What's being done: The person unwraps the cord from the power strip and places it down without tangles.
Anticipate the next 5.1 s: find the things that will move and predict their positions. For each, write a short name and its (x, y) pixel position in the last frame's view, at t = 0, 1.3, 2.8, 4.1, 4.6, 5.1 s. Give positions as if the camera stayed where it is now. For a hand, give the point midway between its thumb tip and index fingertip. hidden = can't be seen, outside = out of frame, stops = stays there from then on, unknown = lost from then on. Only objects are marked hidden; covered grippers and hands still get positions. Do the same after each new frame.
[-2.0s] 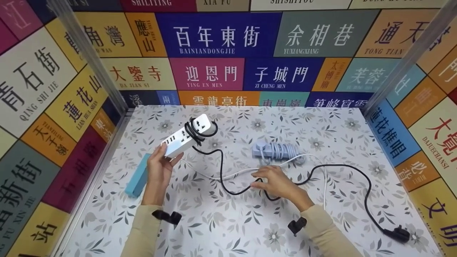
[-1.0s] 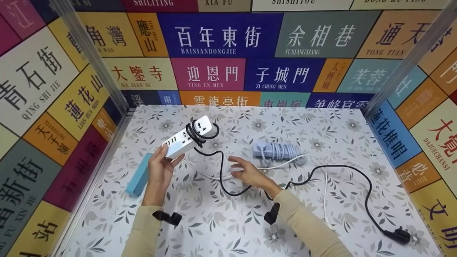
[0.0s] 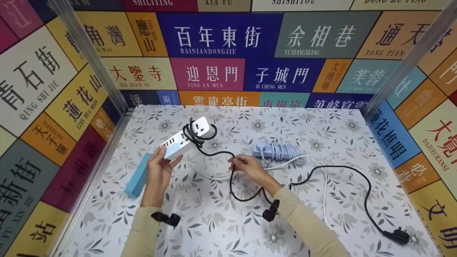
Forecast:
white power strip with black cord: (185, 138) (193, 147) (177, 140) stops
left hand: (172, 140) (180, 145) (164, 142) stops
right hand: (235, 158) (265, 115) (283, 171) (278, 176) (281, 200) (296, 202)

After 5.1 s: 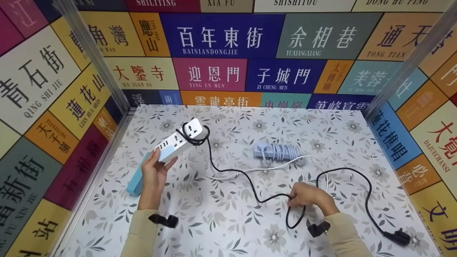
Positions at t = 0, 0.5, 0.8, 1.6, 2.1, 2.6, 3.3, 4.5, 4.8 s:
white power strip with black cord: (179, 140) (180, 141) (180, 142) (180, 142) (181, 142) (180, 142) (188, 146) (177, 141) (176, 141)
left hand: (165, 143) (167, 143) (167, 144) (167, 144) (167, 144) (167, 144) (174, 146) (164, 143) (163, 143)
right hand: (297, 202) (301, 190) (289, 179) (251, 168) (239, 164) (239, 168) (257, 127) (305, 163) (306, 175)

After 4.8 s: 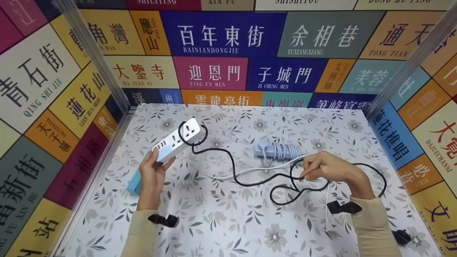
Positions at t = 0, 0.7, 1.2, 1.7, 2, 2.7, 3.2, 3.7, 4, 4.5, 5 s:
white power strip with black cord: (176, 140) (179, 142) (183, 143) (184, 144) (184, 144) (184, 145) (186, 145) (188, 145) (190, 146) (192, 147) (186, 147)
left hand: (163, 142) (165, 142) (170, 142) (171, 143) (169, 144) (169, 145) (171, 144) (172, 144) (176, 144) (176, 146) (172, 148)
right hand: (307, 175) (301, 191) (302, 191) (272, 171) (257, 165) (241, 169) (246, 169) (242, 164) (249, 149) (265, 139) (278, 147)

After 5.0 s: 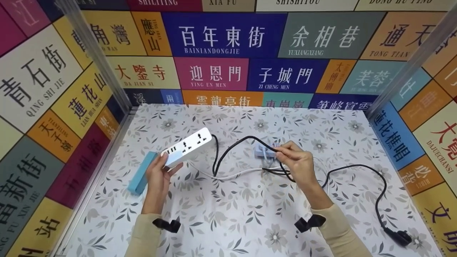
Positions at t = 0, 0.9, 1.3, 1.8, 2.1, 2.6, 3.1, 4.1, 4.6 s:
white power strip with black cord: (186, 147) (163, 160) (160, 168) (159, 170) stops
left hand: (173, 148) (153, 166) (149, 174) (149, 177) (150, 177) (152, 180) (164, 170) (228, 153) (240, 149)
right hand: (278, 148) (269, 177) (262, 193) (257, 198) (257, 199) (257, 199) (259, 198) (279, 166) (282, 155)

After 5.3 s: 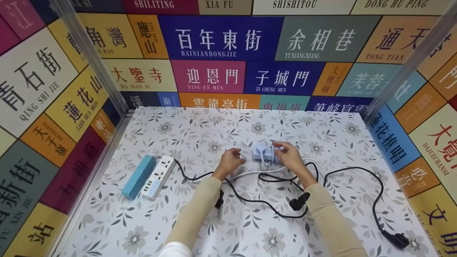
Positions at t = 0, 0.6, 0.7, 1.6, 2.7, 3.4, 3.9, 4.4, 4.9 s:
lavender power strip with matching cord: (274, 153) (272, 154) (272, 154) (276, 154) (256, 142) (249, 139) (248, 142) (251, 152) (250, 157)
left hand: (248, 152) (257, 148) (258, 149) (261, 153) (246, 143) (237, 141) (235, 144) (236, 151) (235, 155)
right hand: (277, 143) (270, 142) (269, 143) (263, 148) (263, 139) (274, 150) (280, 160) (288, 150) (294, 132)

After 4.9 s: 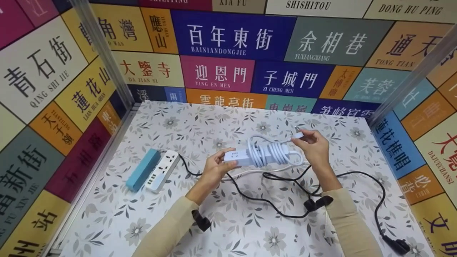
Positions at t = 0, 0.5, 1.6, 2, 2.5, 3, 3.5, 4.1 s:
lavender power strip with matching cord: (256, 155) (253, 154) (241, 142) (240, 144) (241, 146) (244, 149) stops
left hand: (241, 153) (238, 152) (225, 144) (225, 145) (225, 146) stops
right hand: (300, 133) (315, 125) (316, 175) (303, 186) (295, 193) (292, 198) (292, 186) (287, 175)

